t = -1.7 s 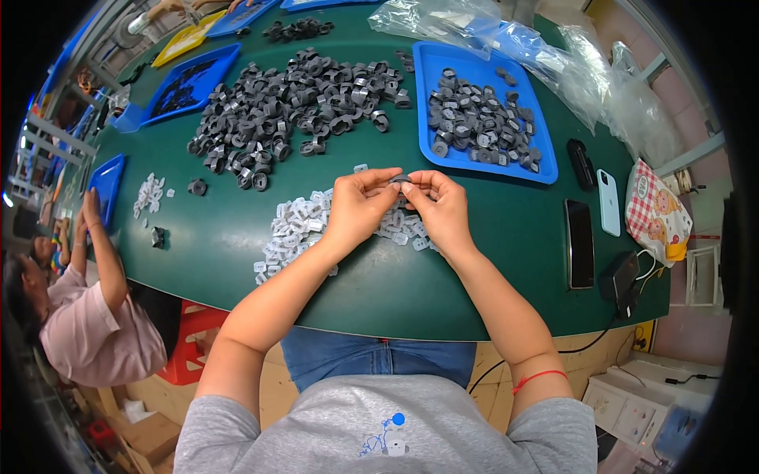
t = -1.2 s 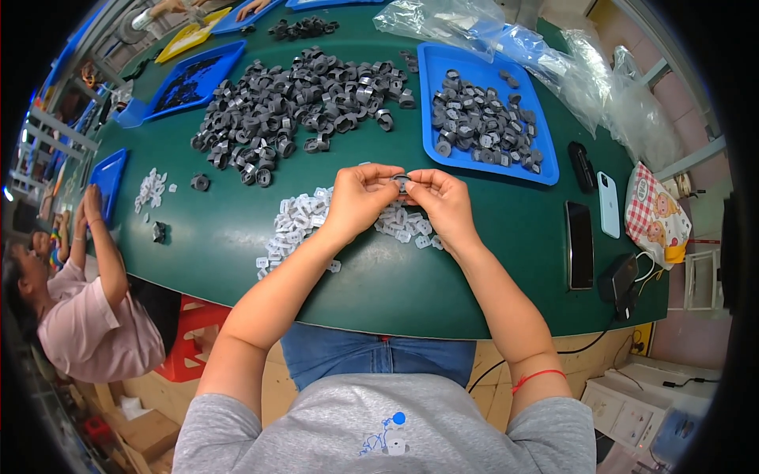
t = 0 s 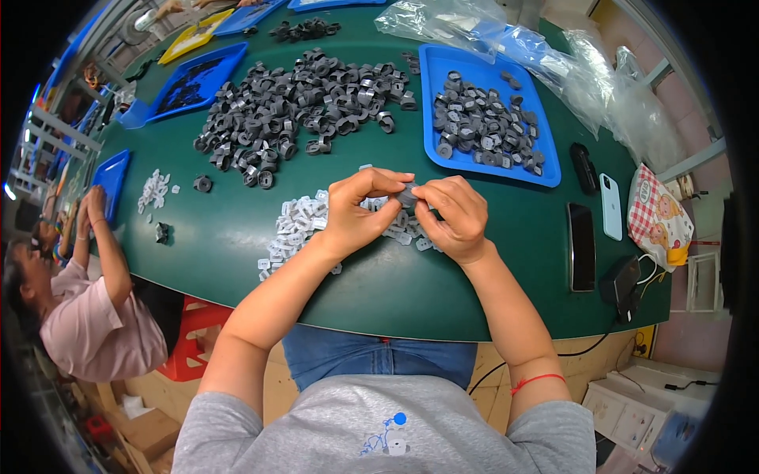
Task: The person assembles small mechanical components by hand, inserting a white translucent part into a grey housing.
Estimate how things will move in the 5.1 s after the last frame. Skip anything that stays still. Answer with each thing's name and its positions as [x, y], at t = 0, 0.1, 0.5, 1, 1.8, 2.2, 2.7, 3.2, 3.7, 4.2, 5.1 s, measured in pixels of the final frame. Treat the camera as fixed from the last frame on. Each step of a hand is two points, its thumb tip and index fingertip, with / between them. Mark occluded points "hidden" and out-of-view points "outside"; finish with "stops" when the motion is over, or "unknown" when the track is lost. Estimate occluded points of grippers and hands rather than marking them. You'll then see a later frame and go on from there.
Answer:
grey plastic housing: [319, 146] [319, 146] [319, 150] [318, 155] [399, 174] [403, 179] [386, 182] [403, 180] stops
white translucent insert: hidden hidden [431, 203] [425, 198] [416, 177] [418, 175] [406, 183] [412, 180] [409, 183] [408, 185] hidden
left hand: [397, 198]/[396, 190] [396, 196]/[396, 189] [325, 154]/[320, 126] [313, 150]/[321, 142] [396, 188]/[406, 160] [399, 186]/[405, 164] [390, 183]/[398, 173] [395, 182]/[403, 170] [400, 189]/[406, 169] [401, 192]/[409, 172] [404, 192]/[400, 181]
right hand: [421, 198]/[421, 191] [421, 198]/[420, 189] [480, 145]/[495, 118] [427, 202]/[424, 191] [426, 179]/[423, 168] [428, 178]/[425, 167] [414, 188]/[416, 185] [420, 183]/[423, 180] [418, 183]/[420, 173] [414, 188]/[413, 178] [412, 188]/[408, 180]

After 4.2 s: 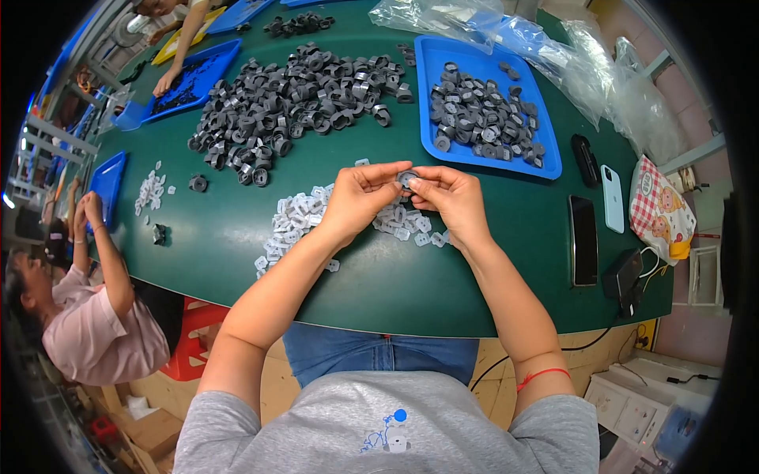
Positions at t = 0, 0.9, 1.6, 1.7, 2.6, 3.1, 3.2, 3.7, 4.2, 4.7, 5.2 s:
left hand: [400, 186]/[407, 166] [402, 186]/[399, 175] [402, 188]/[401, 173] [402, 189]/[400, 174] [399, 188]/[398, 176] [399, 178]/[403, 161] [400, 182]/[402, 163] [403, 187]/[410, 172] [330, 146]/[319, 118] [328, 146]/[322, 140] [324, 145]/[318, 145]
right hand: [413, 182]/[412, 172] [411, 182]/[406, 174] [411, 186]/[407, 178] [410, 187]/[406, 179] [405, 189]/[404, 182] [421, 185]/[419, 173] [419, 183]/[418, 165] [416, 183]/[412, 167] [464, 144]/[473, 125] [409, 205]/[410, 197] [408, 186]/[398, 176]

